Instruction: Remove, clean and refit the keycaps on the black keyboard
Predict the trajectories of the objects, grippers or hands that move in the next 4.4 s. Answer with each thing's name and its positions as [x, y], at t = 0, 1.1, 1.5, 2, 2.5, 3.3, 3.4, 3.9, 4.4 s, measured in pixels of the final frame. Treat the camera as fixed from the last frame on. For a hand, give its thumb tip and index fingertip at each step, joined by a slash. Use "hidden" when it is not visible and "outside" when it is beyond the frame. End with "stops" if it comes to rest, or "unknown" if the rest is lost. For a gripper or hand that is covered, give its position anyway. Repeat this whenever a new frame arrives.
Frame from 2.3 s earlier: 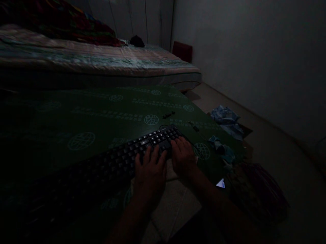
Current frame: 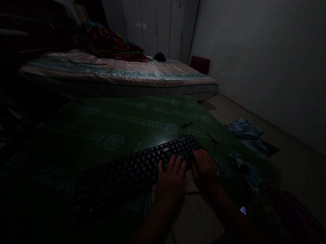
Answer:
right hand: [195, 162]/[192, 152] [195, 162]/[192, 152] [194, 162]/[192, 153] [194, 162]/[191, 153] [194, 160]/[191, 151] [194, 138]/[190, 139] [192, 133]/[189, 134] [186, 127]/[183, 126] [185, 128]/[183, 128]

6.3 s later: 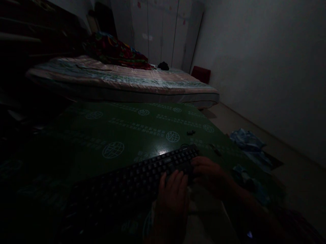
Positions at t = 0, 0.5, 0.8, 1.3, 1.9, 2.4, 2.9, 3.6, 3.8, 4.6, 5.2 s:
small black keycap: hidden hidden hidden hidden hidden [195, 200] [194, 201] [196, 190] hidden hidden hidden
left hand: [184, 193]/[188, 178] [200, 213]/[205, 198] [201, 212]/[204, 202] [199, 210]/[205, 208] [192, 203]/[194, 209] [193, 205]/[195, 206] [193, 205]/[200, 201] [194, 206]/[199, 195] [193, 206]/[197, 198] [193, 207]/[197, 201] [194, 205]/[197, 199]
right hand: [195, 178]/[192, 177] [201, 208]/[193, 210] [202, 205]/[200, 214] [200, 202]/[196, 212] [199, 207]/[196, 208] [199, 206]/[191, 201] [199, 206]/[191, 204] [198, 192]/[196, 191] [199, 180]/[194, 178] [196, 177]/[191, 177] [196, 175]/[190, 173]

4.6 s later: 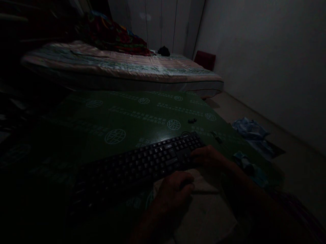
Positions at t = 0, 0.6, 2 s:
left hand: [191, 188]/[195, 182] [192, 186]/[196, 181] [194, 180]/[195, 177]
right hand: [195, 162]/[190, 162] [195, 160]/[189, 159] [202, 171]/[198, 169]

